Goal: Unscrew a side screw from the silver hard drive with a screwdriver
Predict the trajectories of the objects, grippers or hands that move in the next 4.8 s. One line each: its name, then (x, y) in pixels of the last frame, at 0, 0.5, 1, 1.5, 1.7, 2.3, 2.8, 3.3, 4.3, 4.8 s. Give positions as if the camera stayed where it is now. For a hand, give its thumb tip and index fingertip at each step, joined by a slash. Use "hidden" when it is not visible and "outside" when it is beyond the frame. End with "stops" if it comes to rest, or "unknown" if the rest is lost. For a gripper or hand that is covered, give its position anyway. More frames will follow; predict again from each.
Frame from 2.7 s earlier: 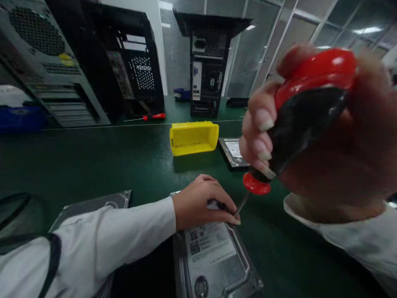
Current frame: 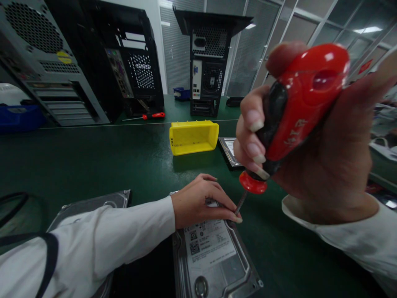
red and black screwdriver: (290, 124) (290, 124) (290, 123) hidden hidden (297, 126) (298, 128) hidden hidden (295, 125)

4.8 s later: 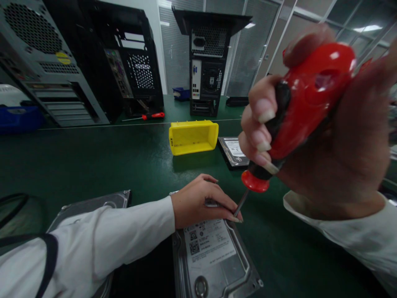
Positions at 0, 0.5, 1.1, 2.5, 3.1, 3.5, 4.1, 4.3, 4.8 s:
red and black screwdriver: (294, 124) hidden hidden (266, 128) (273, 124) (273, 124) (276, 125) (280, 123) (284, 124)
left hand: (235, 220)/(240, 222) (235, 219)/(242, 221) (239, 221)/(246, 212) (237, 218)/(243, 218) (237, 217)/(243, 221) (237, 217)/(242, 222) (239, 225)/(246, 217) (242, 224)/(244, 222) (240, 233)/(243, 221)

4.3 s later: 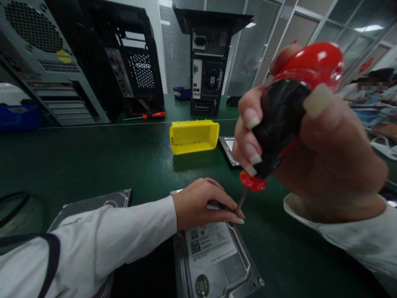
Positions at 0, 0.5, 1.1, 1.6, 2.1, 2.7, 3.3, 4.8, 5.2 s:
red and black screwdriver: (283, 123) (288, 124) hidden (305, 127) hidden hidden hidden (298, 129) (300, 125)
left hand: (242, 224)/(245, 222) (241, 233)/(243, 221) (236, 238)/(243, 221) (233, 236)/(242, 219) (236, 239)/(244, 220) (236, 239)/(242, 220) (238, 238)/(242, 221) (236, 239)/(243, 222) (238, 242)/(243, 223)

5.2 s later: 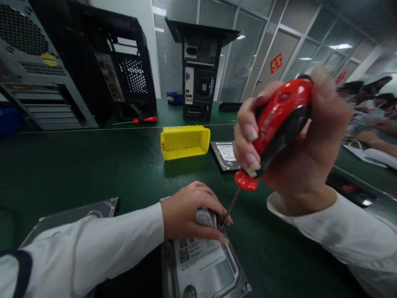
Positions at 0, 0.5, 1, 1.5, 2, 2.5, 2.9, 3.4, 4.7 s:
red and black screwdriver: (273, 135) (274, 137) (273, 137) (267, 136) (265, 137) stops
left hand: (226, 248)/(232, 228) (224, 244)/(231, 226) (225, 246)/(230, 226) (225, 244)/(230, 228) (224, 244)/(228, 227) (224, 244)/(229, 227) (177, 246)/(222, 182) (150, 234)/(196, 183) (149, 254)/(206, 180)

